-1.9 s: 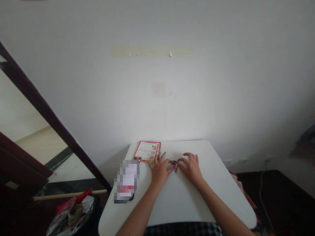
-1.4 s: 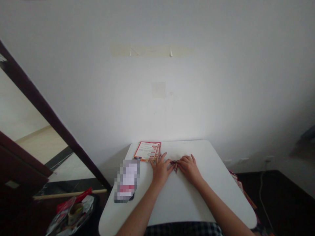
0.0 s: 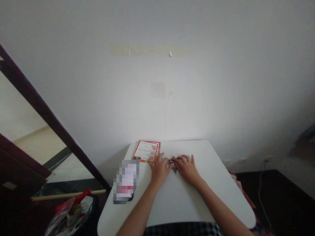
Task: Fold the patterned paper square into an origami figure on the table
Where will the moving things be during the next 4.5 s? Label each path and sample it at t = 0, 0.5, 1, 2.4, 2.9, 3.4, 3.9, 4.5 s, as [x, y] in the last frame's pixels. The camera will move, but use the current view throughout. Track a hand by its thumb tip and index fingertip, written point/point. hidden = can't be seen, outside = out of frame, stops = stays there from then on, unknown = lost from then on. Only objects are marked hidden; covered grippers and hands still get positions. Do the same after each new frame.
right hand: [177, 166]/[173, 158] [177, 166]/[173, 158] [181, 163]/[179, 163] [180, 166]/[177, 164] [180, 166]/[177, 163] [180, 165]/[177, 163] [180, 163]/[176, 160] [177, 162]/[176, 161]

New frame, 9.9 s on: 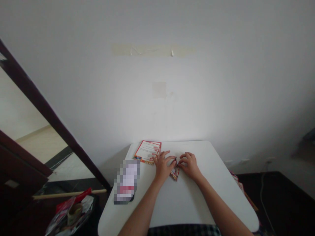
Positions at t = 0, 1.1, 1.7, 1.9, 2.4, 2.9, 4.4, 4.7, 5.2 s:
patterned origami paper: [175, 170] [175, 169] [175, 169] [175, 169] [175, 168] [174, 169] [172, 168] [174, 166] [179, 164]
left hand: [174, 162]/[176, 158] [174, 161]/[173, 159] [174, 162]/[174, 161] [175, 163]/[174, 161] [173, 159]/[173, 159] [172, 159]/[172, 158] [169, 156]/[170, 156] [169, 155]/[170, 155] [171, 163]/[172, 160]
right hand: [179, 165]/[178, 164] [178, 164]/[178, 164] [178, 164]/[178, 164] [178, 164]/[178, 164] [178, 164]/[177, 164] [178, 164]/[178, 164] [177, 164]/[176, 164] [180, 162]/[179, 162] [185, 160]/[184, 160]

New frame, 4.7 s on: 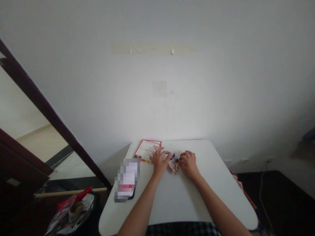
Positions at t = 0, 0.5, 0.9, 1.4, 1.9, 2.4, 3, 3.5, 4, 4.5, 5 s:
left hand: [169, 154]/[170, 154] [171, 162]/[172, 159] [171, 162]/[172, 159] [172, 162]/[172, 160] [174, 163]/[173, 158] [174, 164]/[173, 158] [173, 163]/[172, 160] [172, 163]/[170, 156] stops
right hand: [180, 161]/[179, 161] [185, 158]/[184, 159] [184, 160]/[183, 160] [183, 161]/[182, 161] [181, 162]/[180, 161] [180, 163]/[181, 162] [179, 164]/[179, 161] [175, 167]/[178, 156] [178, 176]/[178, 157] [180, 162]/[180, 154] [178, 154]/[177, 153]

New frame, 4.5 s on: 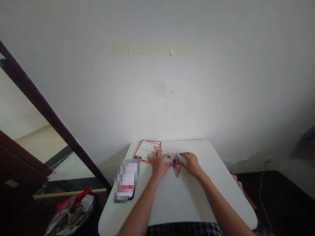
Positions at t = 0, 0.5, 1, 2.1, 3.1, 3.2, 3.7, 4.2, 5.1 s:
right hand: [179, 162]/[180, 155] [178, 155]/[176, 153] [177, 153]/[176, 153] [178, 153]/[177, 153] [177, 156]/[177, 156] [177, 156]/[176, 156] [177, 158]/[176, 158] stops

